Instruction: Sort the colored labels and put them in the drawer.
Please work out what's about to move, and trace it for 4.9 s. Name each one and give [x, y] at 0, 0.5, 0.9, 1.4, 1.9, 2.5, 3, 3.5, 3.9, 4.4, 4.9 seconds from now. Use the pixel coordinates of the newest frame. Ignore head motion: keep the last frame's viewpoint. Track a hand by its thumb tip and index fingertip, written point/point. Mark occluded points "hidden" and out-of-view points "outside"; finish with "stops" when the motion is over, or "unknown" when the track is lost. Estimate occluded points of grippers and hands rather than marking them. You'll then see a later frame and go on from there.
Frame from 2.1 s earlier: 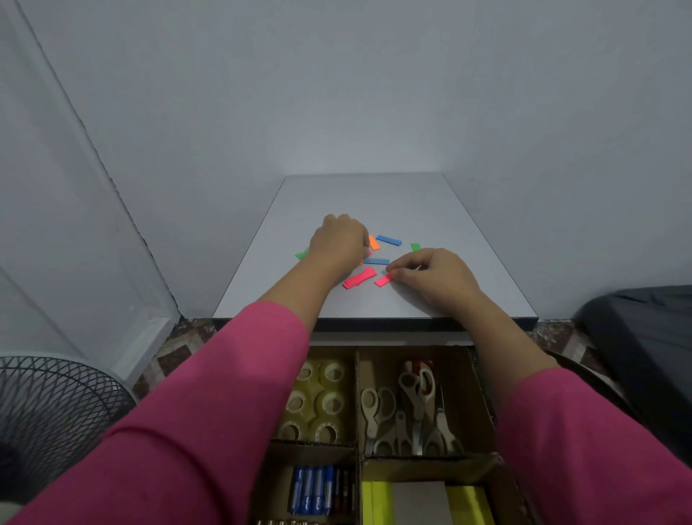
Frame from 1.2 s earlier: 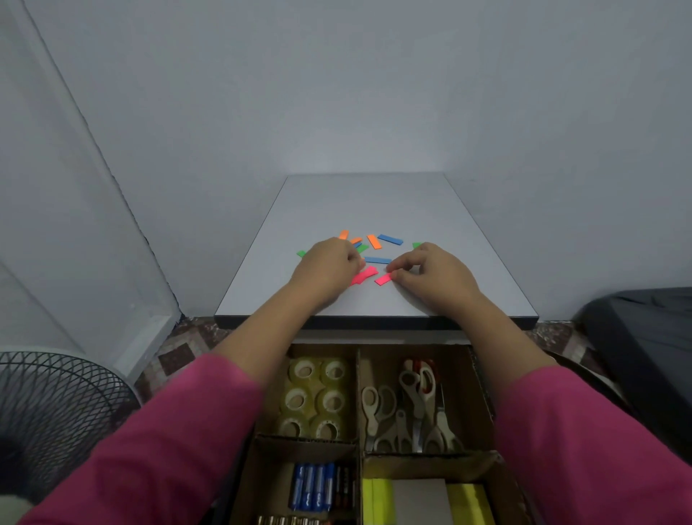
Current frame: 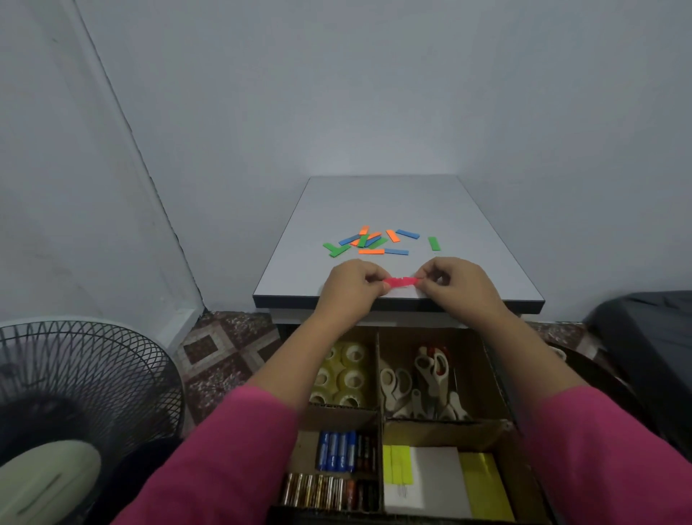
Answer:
pink label: [411, 280] [426, 281] [403, 272] [405, 275] [405, 275] [405, 275] [405, 275] [399, 270] stops
pink label: [395, 283] [397, 279] [385, 270] [380, 273] [380, 273] [380, 273] [380, 273] [380, 273] [386, 267] stops
pink label: hidden hidden hidden hidden hidden [361, 242] [361, 230] [385, 268] [383, 266] [382, 263] [380, 260]
left hand: [388, 278]/[390, 272] [389, 278]/[388, 271] [370, 258]/[377, 267] [346, 234]/[345, 238] [346, 233]/[346, 245] [351, 237]/[344, 246] [343, 240]/[342, 245] [370, 260]/[364, 263] [379, 270]/[368, 265] [380, 271]/[370, 264] [382, 270]/[380, 258]
right hand: [417, 279]/[414, 278] [434, 281]/[432, 279] [407, 259]/[405, 260] [418, 253]/[412, 257] [418, 253]/[413, 256] [417, 253]/[414, 255] [416, 254]/[412, 258] [402, 264]/[401, 266] [405, 259]/[407, 256] [406, 258]/[403, 250] [398, 261]/[397, 259]

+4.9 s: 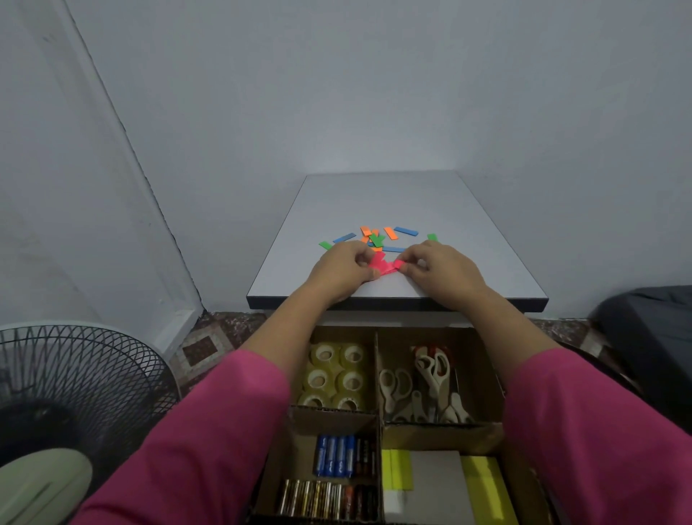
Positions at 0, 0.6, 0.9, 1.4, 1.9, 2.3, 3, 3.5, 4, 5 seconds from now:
pink label: [398, 264] [396, 266] [405, 269] [481, 454] [487, 493] hidden hidden [470, 484] [470, 483] [434, 502]
pink label: [384, 267] [376, 262] [377, 266] [409, 382] [415, 403] [497, 499] [484, 497] hidden hidden hidden
pink label: [377, 259] [368, 252] [369, 255] [398, 365] [404, 385] hidden hidden hidden hidden hidden
left hand: [379, 268]/[377, 257] [370, 259]/[367, 249] [369, 262]/[365, 251] [401, 383]/[408, 372] [406, 403]/[411, 390] [482, 476]/[494, 475] [432, 458]/[445, 456] [405, 414]/[417, 409] stops
right hand: [396, 260]/[395, 257] [400, 263]/[402, 262] [413, 268]/[408, 263] [483, 456]/[486, 464] [491, 477]/[492, 468] [525, 453]/[519, 458] [487, 479]/[488, 482] [460, 478]/[472, 480] [465, 464]/[477, 480] [451, 489]/[432, 486]

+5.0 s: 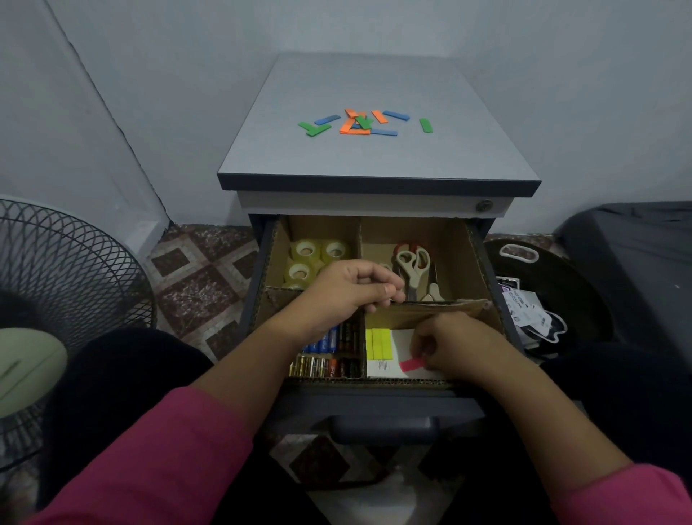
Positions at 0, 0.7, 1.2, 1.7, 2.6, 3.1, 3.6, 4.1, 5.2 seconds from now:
pink label: [412, 365] [413, 352] [399, 345] stops
left hand: [389, 288]/[400, 285] [389, 288]/[400, 284] [389, 289]/[401, 286] [370, 319]/[401, 318] [395, 342]/[397, 339] [387, 330]/[393, 332] [387, 323]/[385, 334] [389, 323]/[389, 332] [400, 338]/[405, 340]
right hand: [427, 356]/[410, 355] [422, 351]/[410, 337] [401, 349]/[387, 330] [394, 346]/[391, 327] [390, 342]/[394, 326] [399, 342]/[396, 331] [458, 337]/[454, 339] [433, 347]/[428, 343] [396, 351]/[398, 337]

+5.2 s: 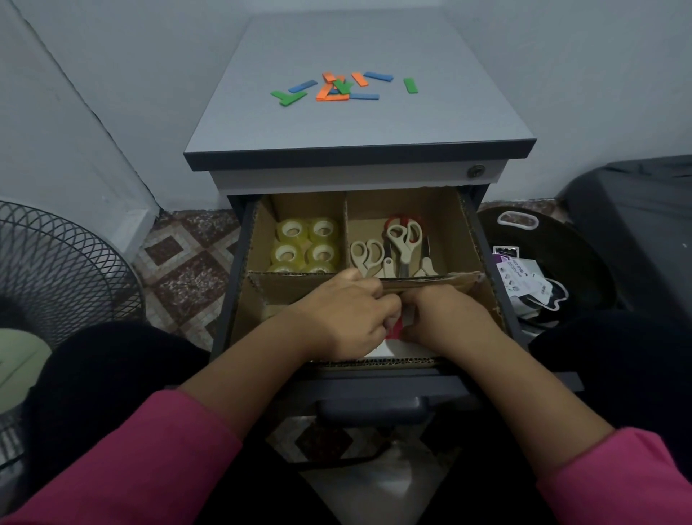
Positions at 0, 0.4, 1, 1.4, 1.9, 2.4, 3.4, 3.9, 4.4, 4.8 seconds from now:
left hand: [388, 317]/[394, 319] [388, 317]/[392, 319] [378, 313]/[387, 317] [377, 315]/[384, 319] [386, 318]/[394, 317] [389, 315]/[398, 312] [396, 318]/[406, 313] [399, 315]/[407, 311] [397, 316]/[407, 311] [394, 320]/[402, 314]
right hand: [387, 330]/[390, 315] [386, 331]/[387, 315] [447, 315]/[438, 320] [450, 316]/[442, 322] [427, 305]/[415, 319] [419, 318]/[419, 314] [415, 324]/[401, 313] [402, 323]/[403, 306] [392, 322]/[398, 305] [400, 321]/[398, 307]

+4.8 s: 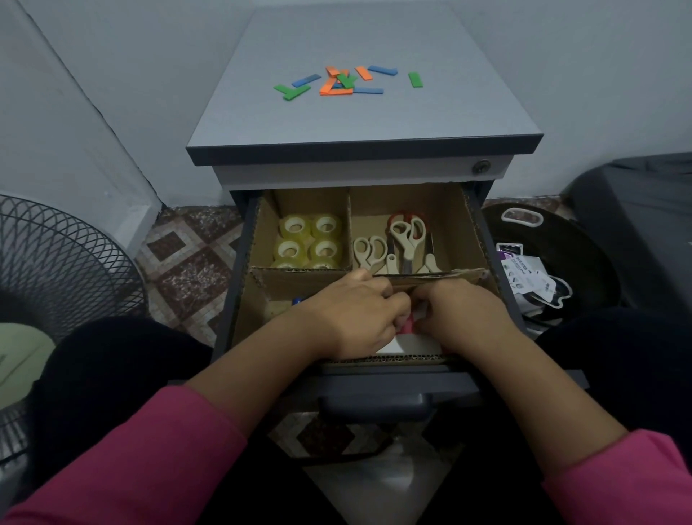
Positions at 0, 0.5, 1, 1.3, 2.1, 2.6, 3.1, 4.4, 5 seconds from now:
pink label: hidden hidden hidden hidden [438, 325] [385, 318] [385, 319] [400, 311] [386, 319]
left hand: [397, 316]/[405, 311] [368, 270]/[384, 280] [371, 275]/[384, 284] [371, 274]/[384, 283] [370, 274]/[383, 284] [370, 274]/[382, 283] [369, 276]/[382, 286] [393, 309]/[390, 317] [370, 274]/[376, 288]
right hand: [403, 317]/[401, 304] [426, 319]/[415, 307] [414, 324]/[407, 308] [425, 324]/[418, 314] [442, 310]/[431, 310] [399, 321]/[393, 318] [395, 322]/[385, 317] [386, 319]/[388, 319] [448, 301]/[439, 307]

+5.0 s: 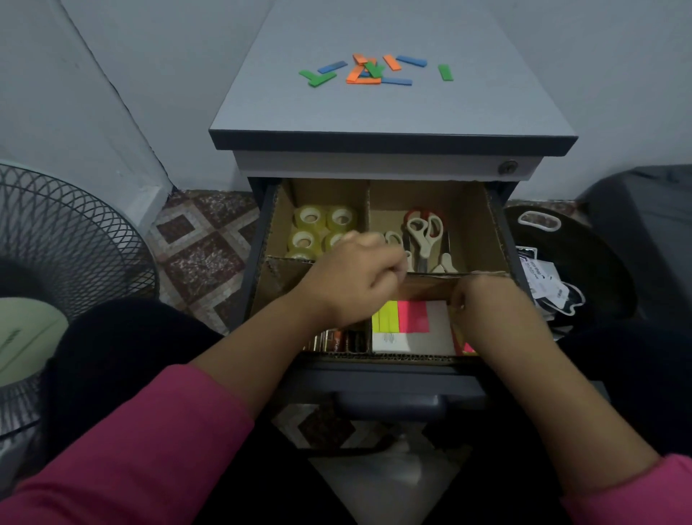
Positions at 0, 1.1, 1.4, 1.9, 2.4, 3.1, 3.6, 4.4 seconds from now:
pink label: [466, 346] [428, 322] [417, 315] [414, 321] stops
left hand: [392, 271]/[396, 285] [383, 268]/[390, 286] [391, 273]/[398, 291] [408, 303]/[411, 307] [414, 308]/[412, 315] [415, 308]/[412, 312] [414, 310]/[413, 313] [409, 291]/[417, 303]
right hand: [465, 303]/[455, 308] [462, 310]/[459, 309] [430, 314]/[422, 323] [418, 314]/[413, 310] [407, 326]/[408, 311] [431, 320]/[412, 300] [429, 320]/[413, 298] [468, 313]/[460, 310]

